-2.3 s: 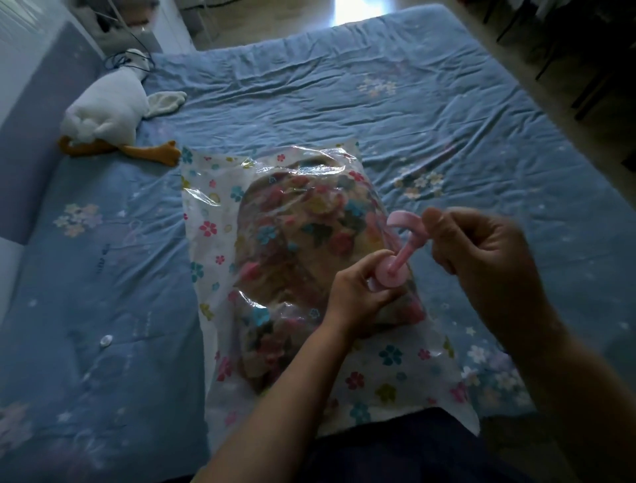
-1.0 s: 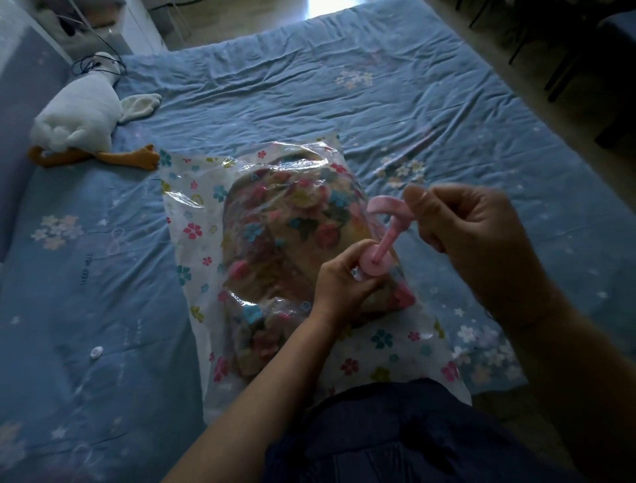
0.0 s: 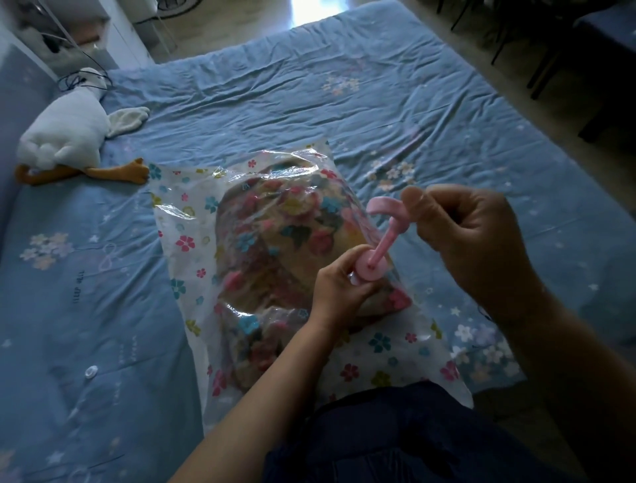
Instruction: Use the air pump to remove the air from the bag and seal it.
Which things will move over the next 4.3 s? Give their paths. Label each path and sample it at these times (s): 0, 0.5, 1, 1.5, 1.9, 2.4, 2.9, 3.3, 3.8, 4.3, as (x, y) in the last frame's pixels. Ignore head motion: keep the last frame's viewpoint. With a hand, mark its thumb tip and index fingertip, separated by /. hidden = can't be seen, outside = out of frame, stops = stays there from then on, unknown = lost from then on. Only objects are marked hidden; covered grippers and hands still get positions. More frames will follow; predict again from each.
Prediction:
right hand: (408, 189)/(402, 232) (406, 185)/(408, 226) (403, 197)/(408, 242) (379, 213)/(396, 247) (404, 190)/(417, 237) (410, 190)/(419, 239) (397, 198)/(416, 240) (383, 204)/(396, 249) (385, 199)/(394, 240) (387, 208)/(400, 249)

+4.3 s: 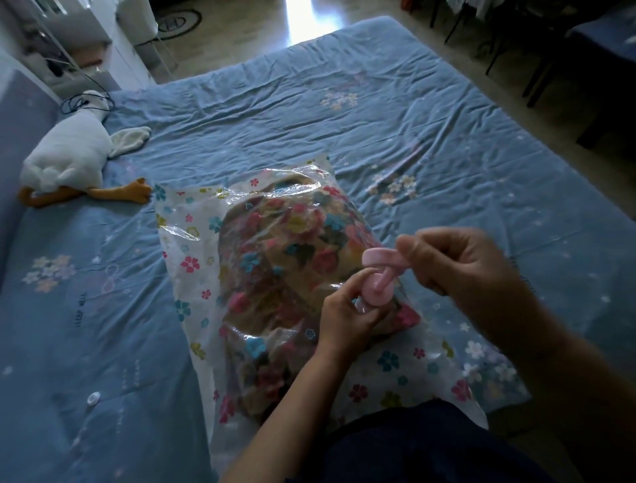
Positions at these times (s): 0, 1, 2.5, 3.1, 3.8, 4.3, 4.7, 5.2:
pink hand air pump: (380, 285) (382, 294) (378, 287) (371, 294) (377, 278) (378, 276) (377, 273) (376, 271)
left hand: (393, 299)/(380, 273) (401, 307)/(383, 278) (391, 303)/(379, 271) (391, 303)/(375, 273) (389, 297)/(366, 264) (388, 297)/(366, 265) (387, 296)/(368, 263) (387, 294)/(369, 260)
right hand: (400, 242)/(414, 283) (411, 240)/(440, 287) (386, 250)/(419, 279) (364, 282)/(400, 299) (400, 218)/(410, 262) (412, 208)/(418, 257) (398, 213)/(412, 261) (403, 197)/(418, 251)

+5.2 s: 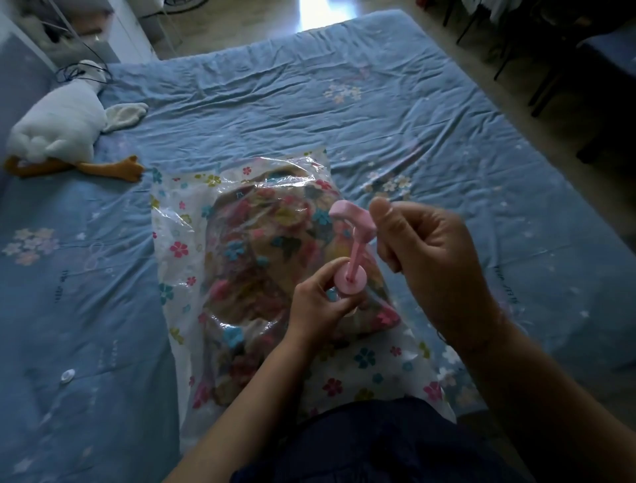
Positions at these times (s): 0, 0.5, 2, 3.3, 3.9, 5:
pink hand air pump: (352, 271) (356, 269) (353, 274) (350, 275) (353, 280) (350, 291)
right hand: (378, 199)/(388, 255) (392, 203)/(395, 256) (370, 220)/(378, 259) (367, 221)/(383, 269) (365, 229)/(379, 263) (352, 268)/(379, 293)

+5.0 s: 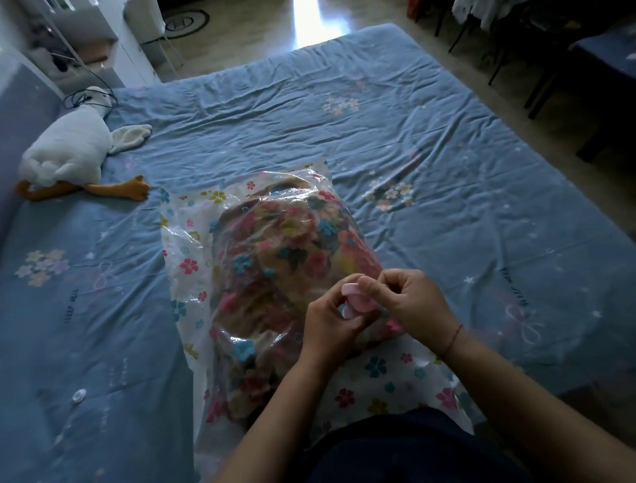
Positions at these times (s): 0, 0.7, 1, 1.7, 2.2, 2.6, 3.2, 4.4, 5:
pink hand air pump: (358, 300) (361, 288) (360, 293) (361, 288) (364, 289) (363, 289) (366, 291) (361, 287) (362, 287)
right hand: (359, 277)/(387, 301) (387, 230)/(409, 268) (362, 265)/(380, 292) (372, 236)/(399, 268) (369, 242)/(395, 274) (373, 230)/(409, 268) (365, 262)/(396, 290) (370, 236)/(405, 271) (366, 245)/(397, 270)

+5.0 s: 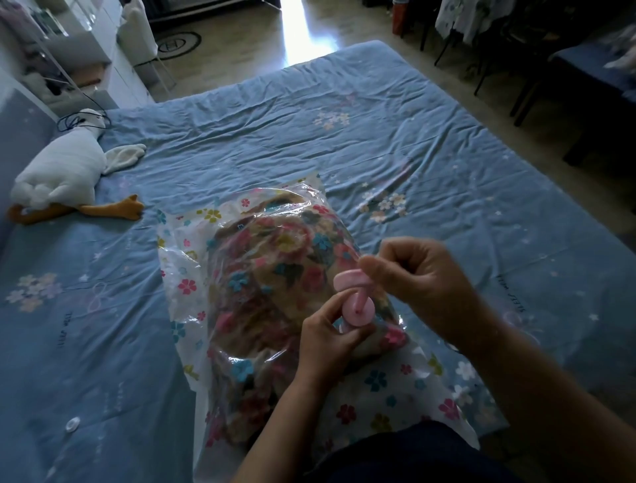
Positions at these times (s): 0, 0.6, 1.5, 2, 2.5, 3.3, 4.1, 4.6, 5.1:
pink hand air pump: (358, 304) (356, 312) (355, 310) (356, 315) (355, 316) (357, 302) stops
right hand: (360, 264)/(392, 287) (354, 289)/(382, 309) (354, 285)/(383, 310) (352, 293)/(379, 312) (351, 292)/(378, 315) (359, 267)/(382, 291) (369, 261)/(397, 287) (371, 263)/(395, 286) (374, 258)/(401, 280)

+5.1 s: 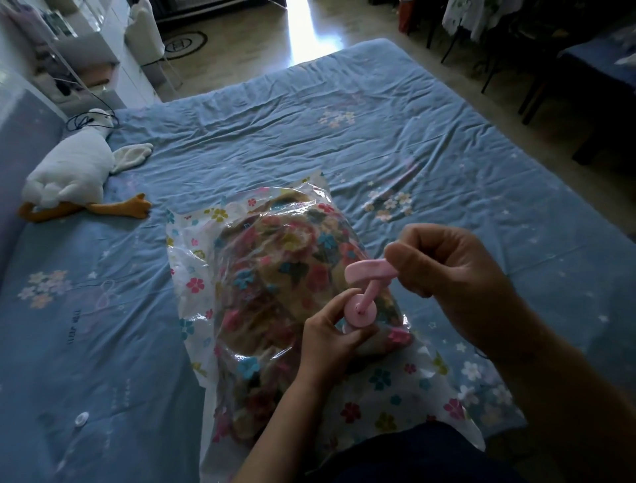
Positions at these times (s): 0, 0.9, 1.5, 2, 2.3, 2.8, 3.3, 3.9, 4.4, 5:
right hand: (381, 257)/(408, 279) (379, 256)/(411, 278) (365, 265)/(388, 292) (364, 274)/(386, 301) (377, 248)/(403, 279) (375, 253)/(406, 279) (380, 249)/(408, 277) (363, 275)/(386, 301) (356, 283)/(377, 308) (352, 296)/(379, 316)

